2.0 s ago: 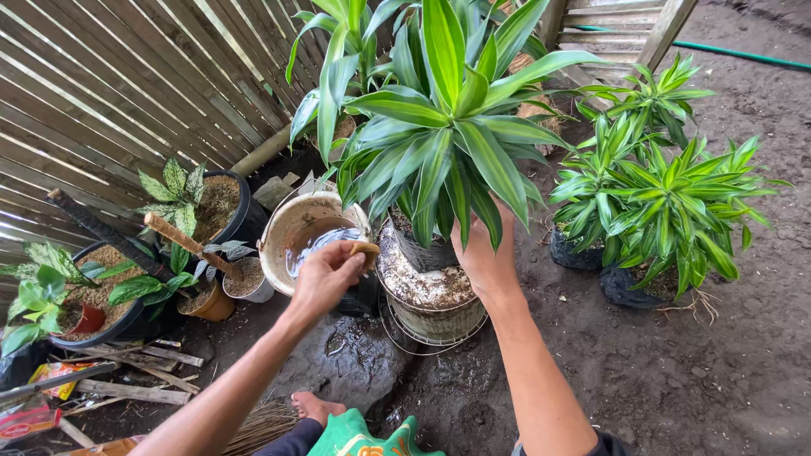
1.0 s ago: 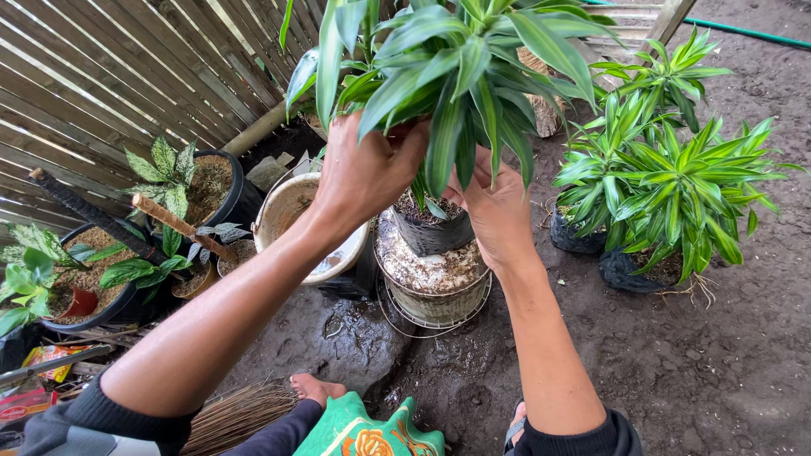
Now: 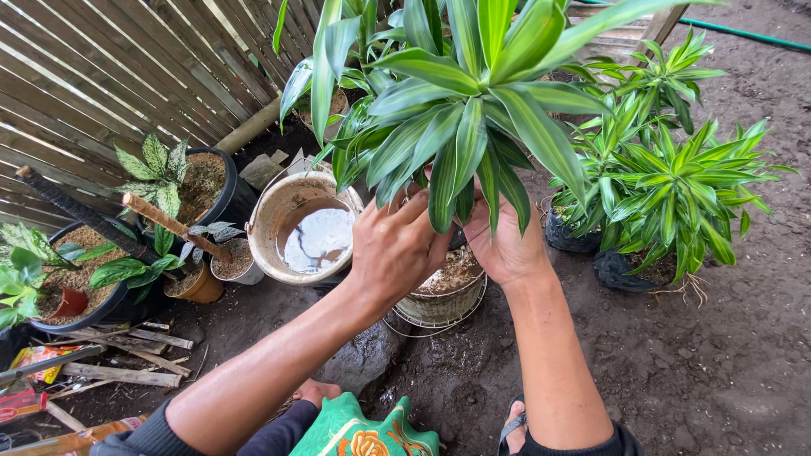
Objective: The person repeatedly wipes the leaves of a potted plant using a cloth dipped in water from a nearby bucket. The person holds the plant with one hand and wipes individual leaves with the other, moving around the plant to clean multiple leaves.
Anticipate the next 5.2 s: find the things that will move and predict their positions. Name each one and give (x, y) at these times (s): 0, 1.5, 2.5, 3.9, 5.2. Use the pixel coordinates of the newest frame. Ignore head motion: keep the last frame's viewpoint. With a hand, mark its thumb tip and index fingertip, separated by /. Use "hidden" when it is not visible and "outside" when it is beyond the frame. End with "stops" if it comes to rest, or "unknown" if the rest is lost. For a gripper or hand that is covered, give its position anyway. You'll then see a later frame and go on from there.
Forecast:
left hand: (444, 220)/(446, 205) (433, 228)/(435, 210) (446, 161)/(443, 148) (452, 210)/(449, 204) (443, 191)/(441, 171)
right hand: (488, 172)/(462, 157) (486, 179)/(472, 177) (464, 192)/(469, 179) (475, 204)/(482, 167) (484, 196)/(480, 199)

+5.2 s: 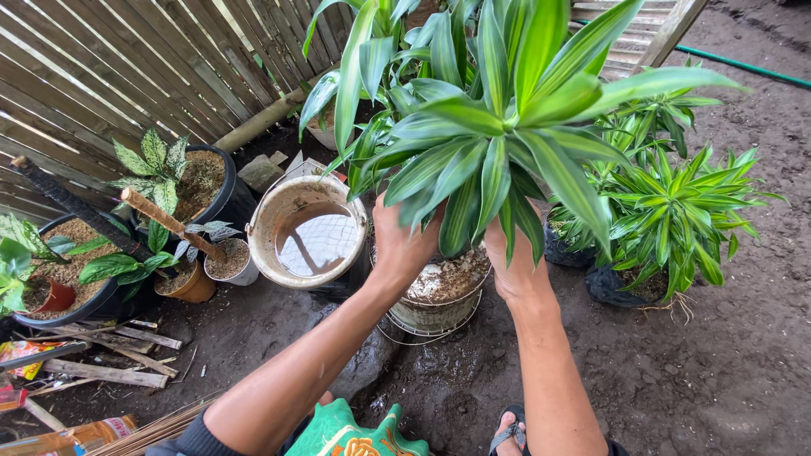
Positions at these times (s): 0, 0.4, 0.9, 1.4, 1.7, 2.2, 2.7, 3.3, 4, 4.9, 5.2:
small brown wiping cloth: hidden hidden hidden hidden (314, 245) (382, 255) hidden hidden hidden hidden (408, 191)
left hand: (443, 201)/(441, 181) (447, 198)/(439, 185) (451, 214)/(446, 216) (312, 246)/(319, 243) (311, 243)/(316, 238) (382, 267)/(401, 247) (440, 187)/(439, 169) (440, 190)/(445, 170) (436, 249)/(441, 233) (444, 179)/(443, 171) (430, 171)/(435, 191)
right hand: (484, 208)/(479, 210) (483, 201)/(481, 194) (477, 211)/(474, 193) (470, 209)/(460, 203) (472, 218)/(465, 209) (460, 209)/(455, 200) (459, 198)/(463, 179) (460, 200)/(457, 197) (489, 191)/(469, 184) (458, 208)/(460, 191) (474, 209)/(465, 207)

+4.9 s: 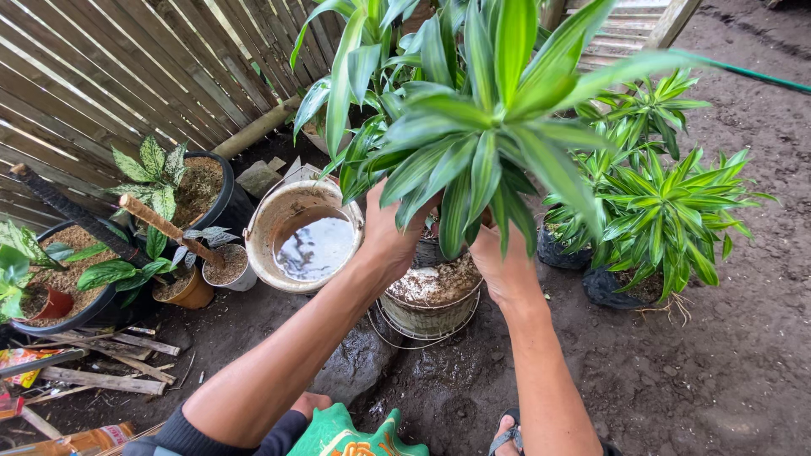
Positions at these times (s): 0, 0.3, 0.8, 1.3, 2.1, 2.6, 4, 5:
small brown wiping cloth: hidden (404, 195) (400, 198) (363, 238) (308, 243) (391, 222) hidden hidden
left hand: (440, 183)/(439, 176) (426, 176)/(431, 195) (420, 190)/(413, 208) (356, 235)/(358, 230) (306, 241)/(301, 237) (416, 218)/(421, 211) (424, 217)/(420, 180) (419, 249)/(423, 238)
right hand: (454, 212)/(456, 195) (470, 213)/(462, 211) (466, 199)/(454, 213) (458, 217)/(459, 213) (458, 214)/(459, 227) (455, 199)/(450, 205) (470, 203)/(456, 192) (470, 204)/(459, 199)

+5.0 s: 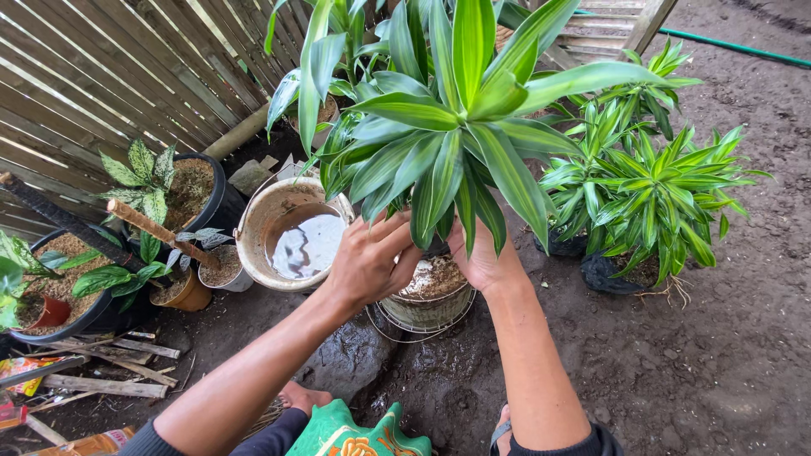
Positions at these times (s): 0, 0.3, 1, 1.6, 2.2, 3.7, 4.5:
left hand: (414, 243)/(418, 231) (399, 215)/(397, 203) (418, 165)/(406, 149) (412, 181)/(412, 180) (418, 190)/(414, 170) (325, 239)/(319, 226) (373, 260)/(379, 250)
right hand: (464, 195)/(453, 191) (453, 192)/(450, 205) (438, 206)/(439, 195) (445, 214)/(442, 196) (441, 213)/(438, 199) (443, 210)/(442, 199) (452, 211)/(452, 198)

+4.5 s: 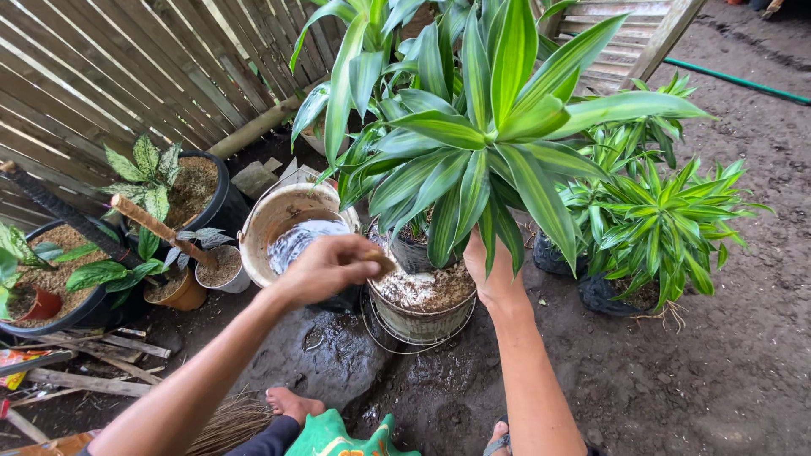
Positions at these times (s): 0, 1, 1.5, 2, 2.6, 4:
small brown wiping cloth: (379, 263) hidden hidden (398, 244) hidden hidden
left hand: (372, 269)/(379, 259) (432, 213)/(435, 193) (433, 230)/(436, 205) (414, 238)/(418, 224) (431, 182)/(430, 174) (431, 222)/(432, 208)
right hand: (454, 223)/(454, 211) (466, 214)/(456, 204) (493, 210)/(470, 201) (462, 211)/(457, 198) (451, 212)/(453, 200) (479, 216)/(461, 206)

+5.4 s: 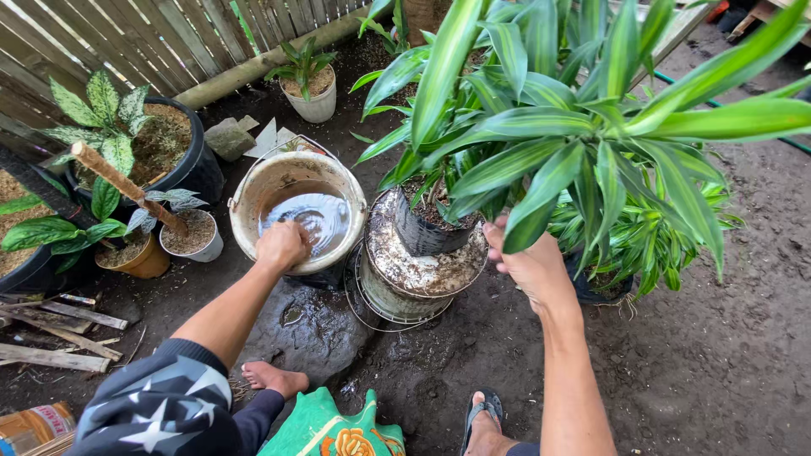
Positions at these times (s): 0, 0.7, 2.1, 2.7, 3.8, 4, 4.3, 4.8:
small brown wiping cloth: (304, 236) (323, 220) hidden hidden hidden hidden hidden hidden
left hand: (303, 243)/(307, 241) (317, 219)/(324, 217) (393, 180)/(393, 150) (429, 196)/(420, 183) (386, 144)/(428, 160) (398, 155)/(425, 158) (410, 158)/(425, 153) (420, 184)/(426, 181)
right hand: (488, 233)/(490, 231) (481, 194)/(476, 185) (440, 182)/(428, 185) (456, 185)/(434, 182) (452, 194)/(435, 194) (444, 190)/(433, 196) (443, 195)/(431, 196) (449, 199)/(433, 201)

